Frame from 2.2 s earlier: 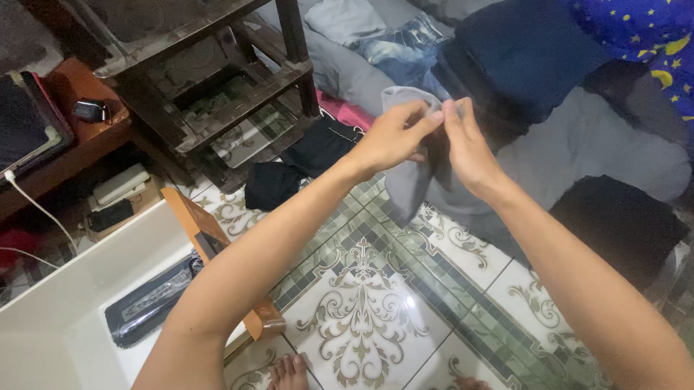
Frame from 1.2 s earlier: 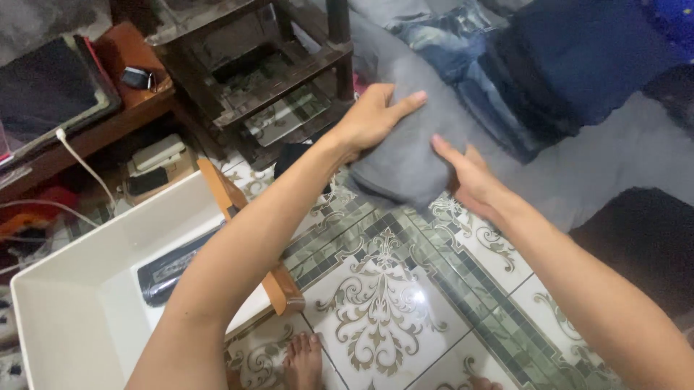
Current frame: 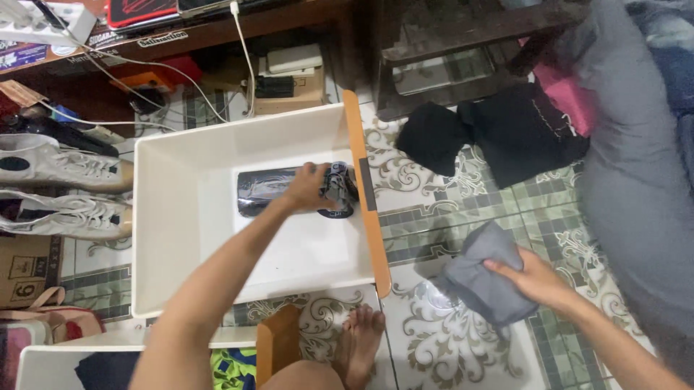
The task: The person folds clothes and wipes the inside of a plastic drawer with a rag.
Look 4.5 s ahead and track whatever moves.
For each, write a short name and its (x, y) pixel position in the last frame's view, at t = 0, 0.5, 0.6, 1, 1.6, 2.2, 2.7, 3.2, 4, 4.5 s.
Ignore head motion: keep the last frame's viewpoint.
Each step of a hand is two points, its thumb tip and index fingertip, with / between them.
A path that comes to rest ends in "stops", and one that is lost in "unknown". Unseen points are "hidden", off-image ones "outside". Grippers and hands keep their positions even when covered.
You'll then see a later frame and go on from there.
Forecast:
grey cloth rag: (485, 276) (465, 314) (460, 324) (502, 338) stops
grey briefs with lettered waistband: (337, 190) (334, 192) (335, 192) (463, 222) (603, 260) outside (639, 243) (617, 225) (610, 198) (559, 200)
left hand: (338, 207)/(327, 167) (328, 186)/(337, 177) (323, 181)/(329, 170) (478, 195)/(476, 182) (598, 233)/(569, 223) (683, 249)/outside (639, 237)/(669, 217) (605, 201)/(656, 181) (540, 106)/(564, 100) (507, 89)/(507, 101)
right hand: (489, 262)/(487, 255) (465, 296)/(473, 286) (472, 312)/(477, 277) (519, 254)/(514, 216) (668, 262)/(656, 252) outside outside outside outside (660, 286)/(639, 268)

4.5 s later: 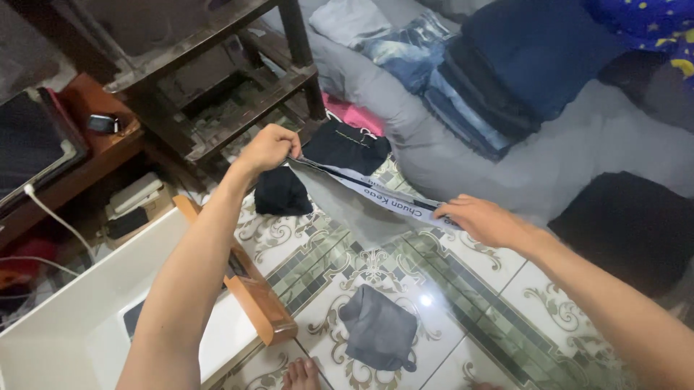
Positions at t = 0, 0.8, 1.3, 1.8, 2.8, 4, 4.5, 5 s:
grey briefs with lettered waistband: (363, 202) (361, 189) (374, 192) (376, 193) (408, 186) (284, 171) (286, 197) (275, 204)
left hand: (287, 148)/(294, 155) (282, 146)/(300, 139) (290, 177)/(286, 160) (298, 161)/(293, 163) (388, 208)/(408, 154) (261, 166)/(253, 158) (260, 198)/(257, 189) (212, 214)/(212, 214)
right hand: (452, 223)/(436, 218) (462, 211)/(438, 210) (463, 212)/(476, 210) (462, 188)/(466, 177) (412, 193)/(420, 184) (330, 153)/(325, 147) (314, 186)/(313, 180) (282, 227)/(269, 202)

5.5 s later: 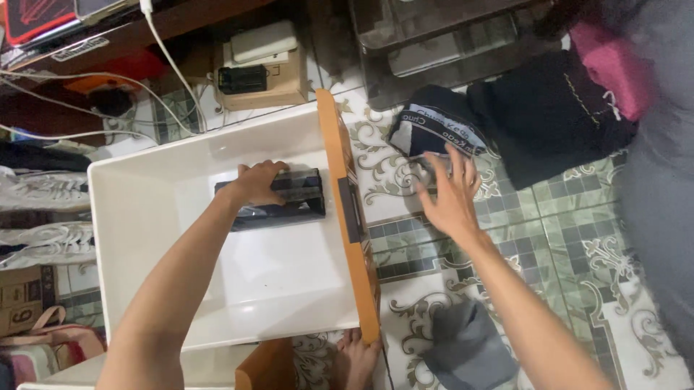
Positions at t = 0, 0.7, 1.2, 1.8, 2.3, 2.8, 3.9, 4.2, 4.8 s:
grey cloth rag: (468, 347) (468, 347) (468, 347) (468, 347) (468, 347) (471, 350) (305, 169) (359, 181) (453, 195)
plastic-wrapped pack of dark clothes: (273, 199) (256, 218) outside outside hidden hidden hidden hidden hidden
white plastic drawer with orange front: (239, 233) (239, 233) (239, 233) (239, 233) (239, 233) (245, 220) (245, 227) (249, 266) (336, 274)
left hand: (281, 206)/(286, 168) (260, 227)/(250, 197) outside (575, 254)/(567, 224) (475, 249)/(471, 229) (135, 228)/(109, 213) (134, 233)/(119, 230) (119, 273)/(98, 259) (219, 289)/(164, 212)
right hand: (417, 186)/(427, 155) (459, 281)/(449, 263) outside outside (594, 361)/(589, 338) (479, 338)/(463, 305) (308, 201)/(317, 175) (376, 205)/(386, 177) (449, 216)/(482, 194)

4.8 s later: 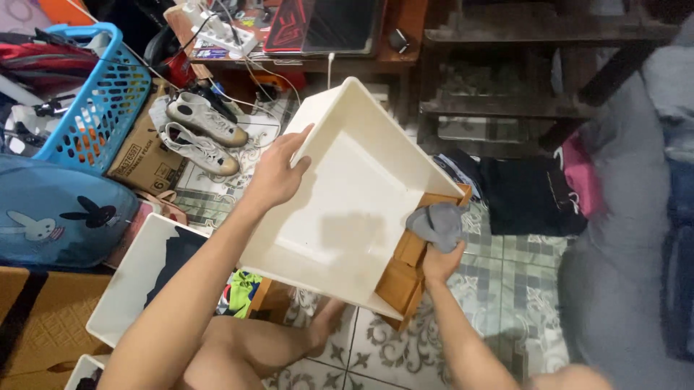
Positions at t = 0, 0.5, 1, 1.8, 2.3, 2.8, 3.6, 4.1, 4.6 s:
grey cloth rag: (436, 224) (481, 215) (446, 172) (345, 213) (427, 228) (445, 249) (433, 221) (422, 229) (377, 238)
white plastic drawer with orange front: (347, 206) (381, 212) (400, 192) (398, 174) (384, 178) (386, 189) (404, 295) (412, 287) (408, 272)
left hand: (309, 160)/(312, 123) (289, 191)/(285, 158) (268, 225)/(261, 216) (303, 227)/(299, 218) (378, 202)/(381, 157) (353, 175)/(392, 134) (356, 212)/(365, 193) (356, 222)/(362, 203) (356, 227)/(369, 204)
right hand: (430, 239)/(456, 235) (465, 223)/(488, 228) (456, 181)/(476, 179) (371, 210)/(364, 215) (418, 241)/(470, 219) (445, 254)/(457, 246) (431, 234)/(452, 226) (407, 244)/(424, 235) (360, 250)/(367, 236)

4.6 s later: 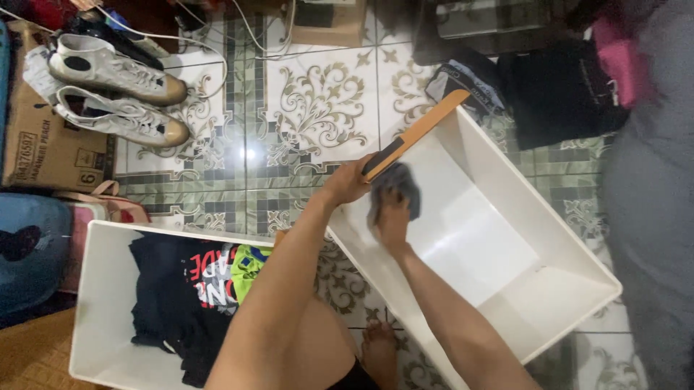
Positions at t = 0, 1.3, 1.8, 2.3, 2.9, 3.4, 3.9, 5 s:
grey cloth rag: (396, 190) (375, 197) (400, 233) (382, 200) (452, 184) (357, 163) (349, 160) (377, 258)
white plastic drawer with orange front: (466, 238) (459, 225) (480, 220) (507, 213) (531, 207) (481, 177) (405, 100) (382, 116)
left hand: (371, 185)/(379, 151) (391, 184)/(402, 120) (408, 208)/(435, 117) (443, 217)/(483, 115) (436, 217)/(521, 95) (342, 172)/outside (321, 114)/outside (335, 81)/outside
right hand: (378, 207)/(381, 189) (369, 190)/(374, 171) (398, 260)/(378, 243) (369, 206)/(357, 195) (461, 206)/(473, 178) (355, 202)/(345, 175) (341, 187)/(325, 164) (382, 273)/(362, 257)

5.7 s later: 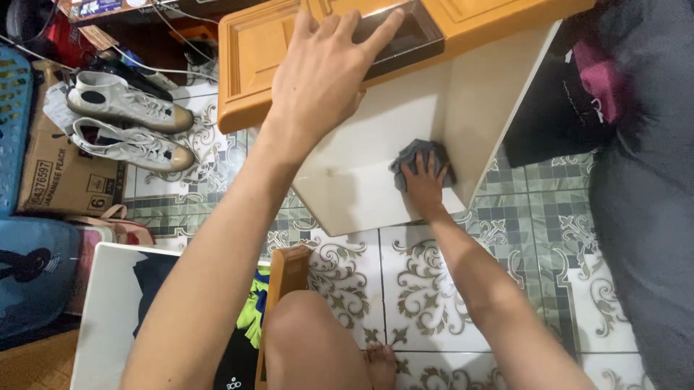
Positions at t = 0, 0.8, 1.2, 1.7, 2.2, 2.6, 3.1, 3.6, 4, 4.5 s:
grey cloth rag: (422, 164) (430, 208) (433, 78) (436, 140) (434, 154) (431, 196) (445, 186) (377, 178) (358, 178) (359, 253)
white plastic drawer with orange front: (396, 114) (397, 109) (404, 106) (408, 103) (400, 95) (401, 103) (400, 112) (396, 116) (395, 116) (404, 109)
left hand: (347, 67)/(397, 11) (352, 84)/(404, 4) (351, 88)/(409, 7) (352, 89)/(410, 7) (349, 94)/(402, 16) (352, 82)/(408, 7) (349, 85)/(402, 13) (353, 78)/(401, 24) (357, 84)/(398, 37) (357, 85)/(410, 16)
right hand: (408, 179)/(402, 164) (446, 209)/(462, 191) (421, 69)/(422, 49) (430, 162)/(424, 130) (415, 167)/(424, 143) (422, 224)/(421, 191) (442, 219)/(458, 177) (352, 188)/(367, 169) (337, 187)/(339, 179) (346, 272)/(342, 268)

